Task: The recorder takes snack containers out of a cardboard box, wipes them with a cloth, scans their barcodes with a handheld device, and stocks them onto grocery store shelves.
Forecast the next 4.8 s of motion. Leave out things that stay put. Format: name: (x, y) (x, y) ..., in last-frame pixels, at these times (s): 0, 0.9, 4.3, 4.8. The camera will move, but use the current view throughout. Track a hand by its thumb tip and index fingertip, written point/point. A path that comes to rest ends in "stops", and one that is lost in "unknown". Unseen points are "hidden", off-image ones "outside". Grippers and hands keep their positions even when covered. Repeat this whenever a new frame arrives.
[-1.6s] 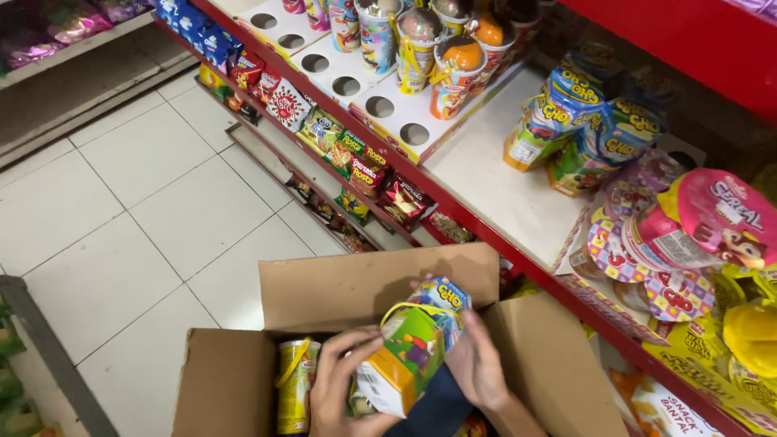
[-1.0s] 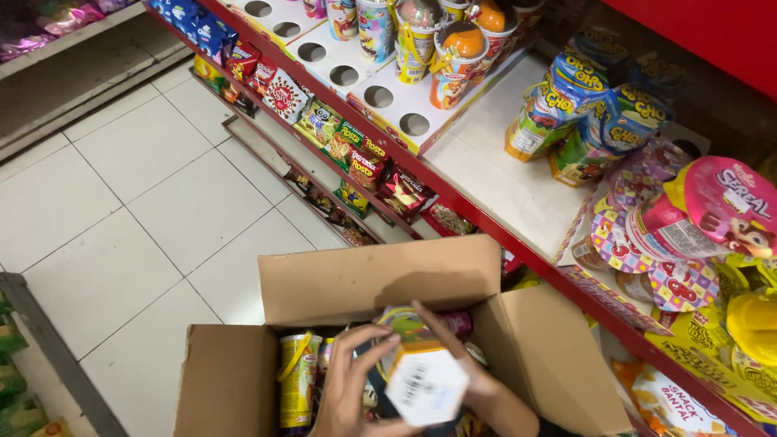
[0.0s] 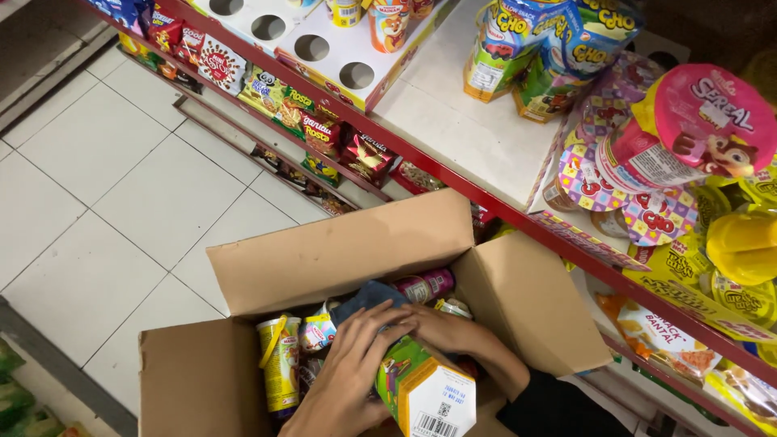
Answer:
hexagonal Cho Cho snack container: (421, 386) (265, 331) (247, 312) (340, 307)
dark blue cloth: (368, 303) (375, 334) (353, 414) (353, 414)
black handheld barcode scanner: hidden hidden (439, 338) (419, 342)
left hand: (403, 402)/(412, 324) (337, 330)/(318, 319) (322, 326)/(302, 305) (319, 304)/(371, 294)
right hand: (406, 328)/(393, 326) (378, 339)/(398, 291) (468, 404)/(453, 342) (428, 370)/(418, 315)

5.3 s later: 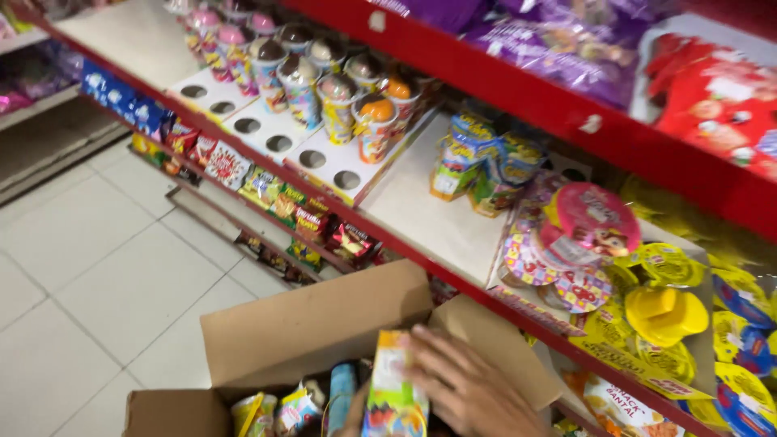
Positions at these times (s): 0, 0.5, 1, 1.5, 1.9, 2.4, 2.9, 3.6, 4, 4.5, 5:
hexagonal Cho Cho snack container: (396, 388) (447, 383) (464, 224) (472, 224) (476, 222) (478, 225) (484, 231) stops
black handheld barcode scanner: (400, 418) (393, 408) (384, 395) (384, 395) (384, 395) (384, 395) (384, 395) (387, 395) (426, 377) (448, 388) (416, 396)
right hand: (428, 402)/(403, 360) (443, 395)/(442, 338) (452, 264)/(498, 229) (455, 260)/(508, 226) (471, 273)/(522, 228) (476, 249)/(489, 213) (459, 302)/(468, 272) (404, 423)/(396, 373) (432, 405)/(442, 359) (450, 416)/(465, 369) (428, 428)/(430, 373)

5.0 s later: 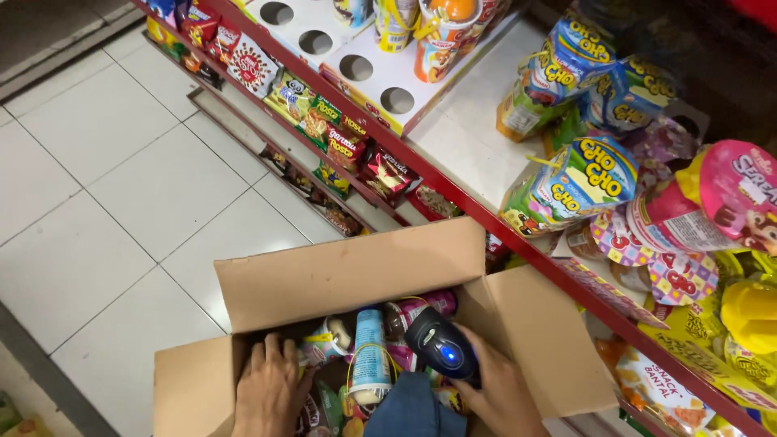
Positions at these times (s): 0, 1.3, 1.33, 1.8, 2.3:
black handheld barcode scanner: (442, 346) (400, 338) stops
open cardboard box: (364, 346) (322, 362) (319, 362) (254, 374) (237, 364)
left hand: (311, 370)/(288, 348) (218, 381)/(157, 359) (214, 384)/(148, 367) (172, 428)/(127, 419) unknown
right hand: (452, 378)/(460, 325) (462, 347)/(505, 295) (458, 345)/(500, 293) (396, 332)/(407, 290) (380, 328)/(383, 303)

